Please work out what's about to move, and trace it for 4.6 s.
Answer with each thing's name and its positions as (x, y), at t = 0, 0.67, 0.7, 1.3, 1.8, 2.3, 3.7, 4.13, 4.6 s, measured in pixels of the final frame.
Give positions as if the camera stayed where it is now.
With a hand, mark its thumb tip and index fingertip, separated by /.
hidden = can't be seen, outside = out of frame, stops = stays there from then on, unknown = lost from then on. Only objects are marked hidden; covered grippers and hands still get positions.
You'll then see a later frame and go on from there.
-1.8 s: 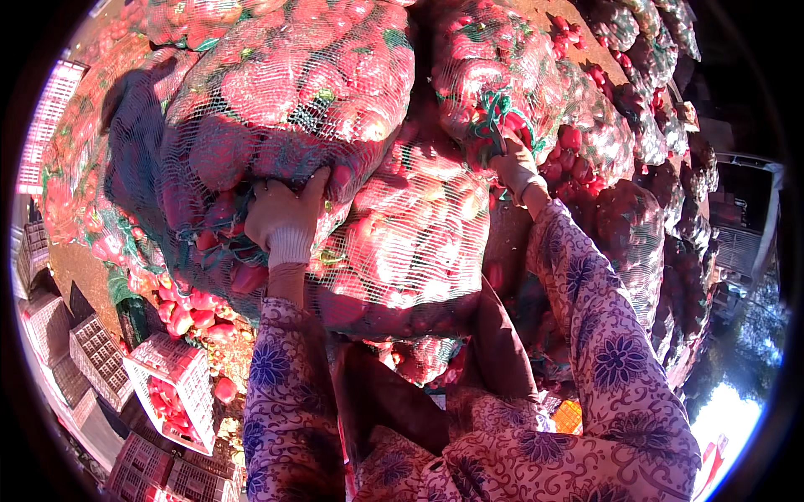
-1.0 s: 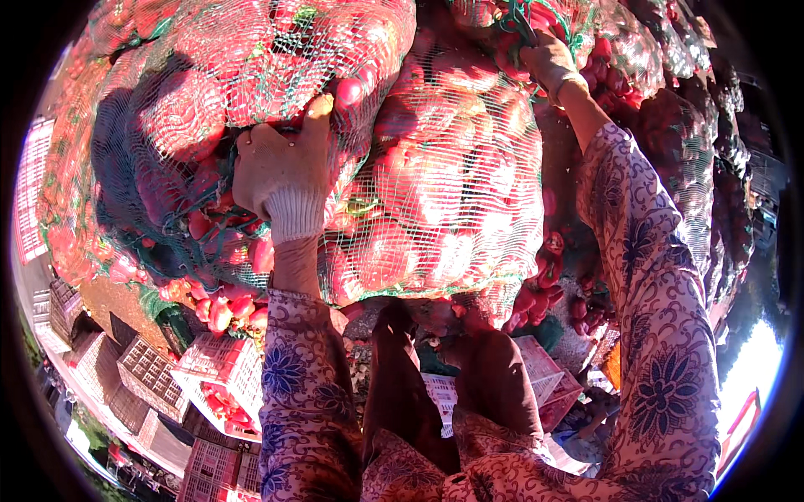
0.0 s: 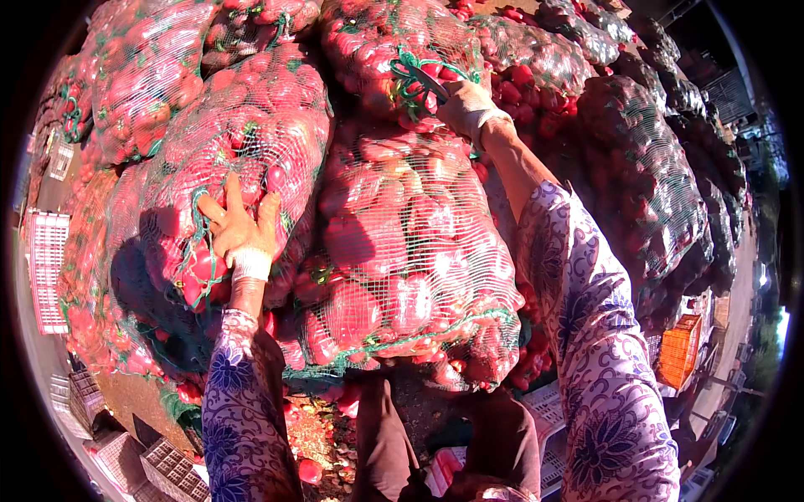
curved knife: (433, 87) (420, 79) (424, 87) (407, 85) (427, 82) (536, 137) (627, 360) (618, 326) (631, 338)
green mesh sack of red peppers: (402, 48) (406, 81) (408, 92) (392, 91) (435, 64) (492, 56) (585, 239) (579, 232) (609, 262)
green tie string: (410, 75) (410, 75) (410, 75) (410, 75) (410, 75) (501, 118) (617, 337) (611, 299) (621, 313)
left hand: (275, 196)/(230, 174) (282, 201)/(245, 178) (286, 200)/(246, 176) (271, 203)/(229, 178) (402, 277)/(348, 243) (401, 266)/(346, 230) (406, 261)/(362, 225) (404, 257)/(353, 224) (559, 357)/(567, 332)
right hand: (442, 108)/(443, 102) (420, 110)/(428, 105) (416, 112)/(426, 107) (398, 117)/(411, 109) (420, 126)/(432, 118) (536, 170)/(530, 161) (587, 380)/(597, 375) (581, 352)/(587, 344) (606, 354)/(603, 349)

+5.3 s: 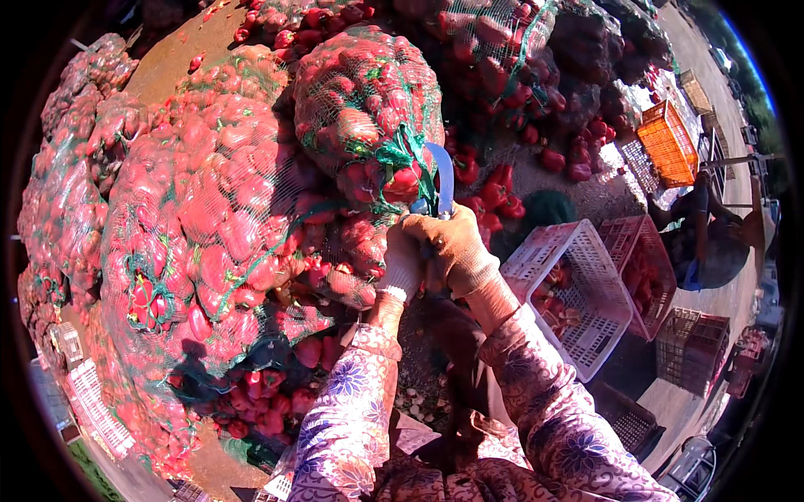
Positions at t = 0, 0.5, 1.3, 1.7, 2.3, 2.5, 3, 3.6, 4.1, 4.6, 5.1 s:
curved knife: (446, 183) (476, 199) (473, 199) (504, 322) (506, 283) (507, 280) (504, 292) (485, 435) (446, 358) (465, 439) (446, 458)
green mesh sack of red peppers: (368, 110) (390, 144) (392, 142) (401, 160) (411, 178) (415, 181) (415, 188) (432, 231) (438, 208) (422, 215) (461, 307)
green tie string: (415, 161) (442, 191) (445, 189) (448, 273) (460, 255) (467, 244) (470, 250) (467, 378) (437, 327) (444, 376) (427, 433)
left hand: (419, 229)/(423, 224) (464, 258)/(452, 249) (462, 266)/(457, 260) (470, 356)/(476, 348) (488, 333)/(487, 318) (488, 331)/(480, 318) (482, 330)/(476, 317) (457, 438)/(459, 430) (436, 386)/(436, 376) (432, 433)/(431, 423) (427, 465)/(429, 456)
right hand: (408, 221)/(412, 211) (434, 239)/(438, 225) (436, 239)/(442, 240) (453, 374)/(455, 355) (472, 324)/(475, 313) (467, 317)/(473, 309) (464, 328)/(471, 320) (436, 465)/(435, 441) (406, 380)/(412, 375) (417, 458)/(419, 448) (414, 484)/(419, 472)

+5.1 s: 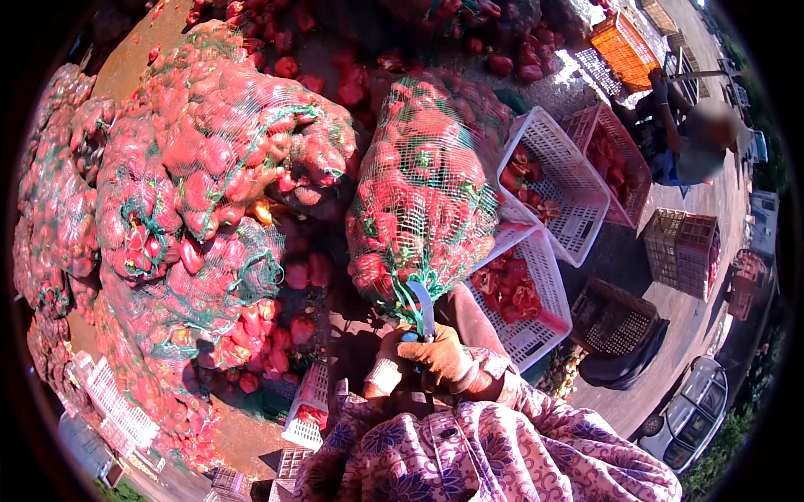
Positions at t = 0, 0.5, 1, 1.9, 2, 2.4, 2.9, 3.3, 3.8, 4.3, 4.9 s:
curved knife: (426, 311) (451, 318) hidden hidden hidden (444, 378) (485, 405) (473, 394) (431, 340) (408, 305) (380, 364)
green mesh sack of red peppers: (427, 188) (422, 187) (418, 216) (440, 208) stops
green tie string: (408, 299) (404, 309) (406, 329) (347, 365) (332, 380) hidden hidden hidden hidden hidden hidden
large red bell pepper: hidden hidden hidden (358, 371) (358, 371) (358, 371) (358, 371) (358, 371) (358, 371) (360, 371) (337, 391)
left hand: (418, 341)/(417, 331) (396, 342)/(396, 337) (410, 340)/(404, 349) (361, 365)/(365, 379) (349, 376)/(354, 383) (398, 444)/(384, 428) (417, 500)/(420, 498) (407, 485)/(421, 488) (364, 383)/(367, 384) (363, 370)/(366, 371) (344, 403)/(322, 392)
right hand: (399, 348)/(402, 333) (433, 339)/(439, 326) (421, 349)/(422, 336) (408, 338)/(410, 333) (407, 345)/(410, 335) (462, 397)/(449, 375) (491, 433)/(489, 428) (476, 415)/(482, 416) (431, 360)/(434, 357) (406, 332)/(409, 329) (386, 380)/(376, 368)

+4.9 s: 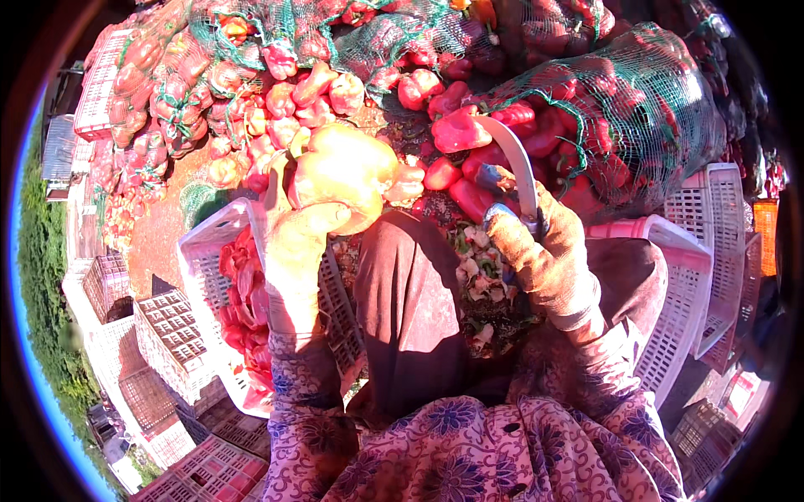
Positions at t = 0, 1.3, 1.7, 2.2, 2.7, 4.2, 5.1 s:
curved knife: (520, 169) (469, 331) (501, 262) (538, 257) (555, 273) (445, 237) (431, 294)
large red bell pepper: (343, 176) (431, 251) (463, 320) (469, 296) (499, 338) (367, 353) (405, 320)
left hand: (328, 205)/(309, 167) (419, 271)/(401, 211) (459, 338)/(445, 249) (435, 335)/(442, 269) (472, 375)/(454, 285) (326, 335)/(367, 298) (437, 327)/(381, 289)
right hand: (492, 224)/(488, 188) (469, 351)/(470, 332) (492, 313)/(495, 271) (504, 284)/(496, 291) (510, 363)/(505, 282) (384, 312)/(383, 262) (424, 331)/(405, 301)

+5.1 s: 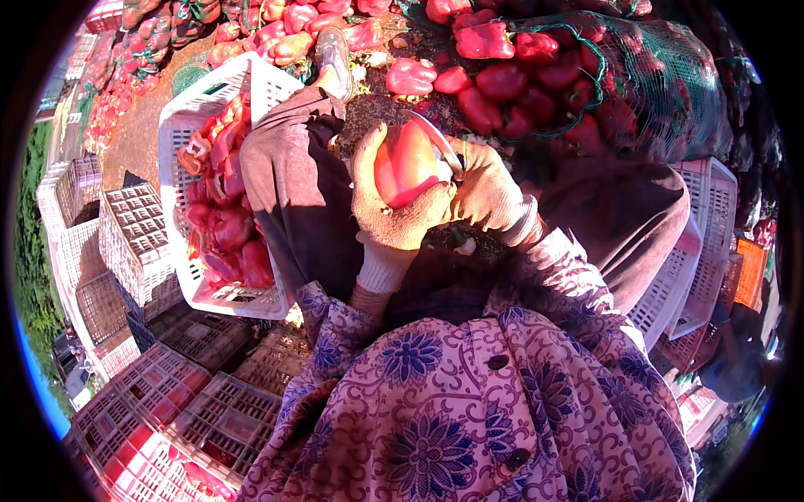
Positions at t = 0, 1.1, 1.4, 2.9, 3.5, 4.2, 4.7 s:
curved knife: (441, 143) (524, 129) (493, 117) (471, 127) (479, 151) (479, 105) (482, 147)
large red bell pepper: (407, 166) (364, 144) (189, 161) hidden hidden hidden hidden
red bell pepper: (410, 78) (410, 78) (410, 78) (410, 78) (416, 81) (458, 77) (421, 94)
left hand: (440, 184)/(385, 131) (301, 154)/(333, 131) (172, 183)/(170, 152) (314, 146)/(306, 136) (396, 97)/(413, 64) (472, 96)/(447, 70) (413, 94)/(406, 78)
right hand: (425, 186)/(409, 148) (490, 165)/(465, 132) (467, 125)/(438, 117) (461, 142)/(442, 155) (471, 159)/(461, 162) (466, 122)/(470, 125) (458, 172)/(462, 151)

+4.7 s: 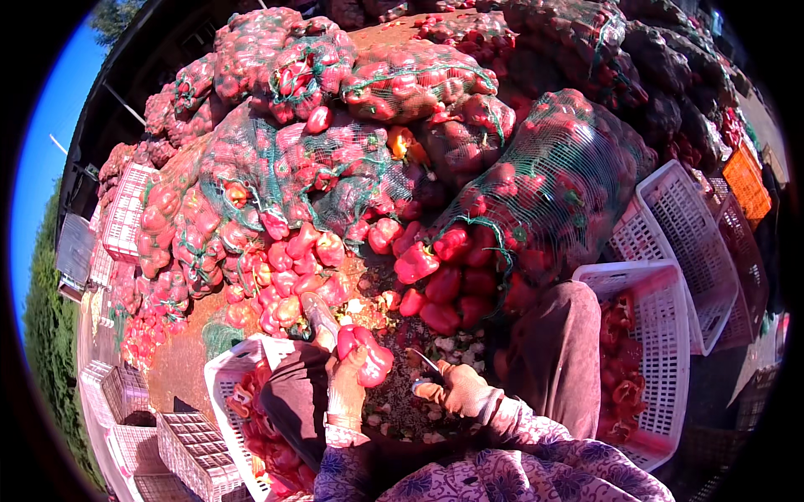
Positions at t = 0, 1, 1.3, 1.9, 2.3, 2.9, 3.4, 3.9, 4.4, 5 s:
curved knife: (428, 364) (435, 352) (439, 351) (428, 352) (416, 372) (426, 374) (429, 365) (442, 350) (424, 408) (439, 377)
red bell pepper: (366, 355) (408, 392) (384, 392) (393, 384) (400, 387) (402, 393) (251, 442) hidden hidden hidden
left hand: (359, 359)/(355, 344) (397, 387)/(414, 373) (385, 394)/(373, 382) (372, 379)/(395, 358) (373, 376)/(395, 360) (378, 385)/(397, 368) (239, 439)/(243, 415) (333, 467)/(319, 464) (330, 461)/(320, 453) (401, 303)/(381, 267)
right hand: (414, 392)/(419, 371) (423, 394)/(421, 382) (436, 390)/(435, 375) (417, 382)/(420, 357) (418, 393)/(419, 390) (407, 412)/(408, 393) (417, 387)/(416, 382) (436, 379)/(438, 373) (425, 432)/(429, 400) (433, 391)/(435, 380)

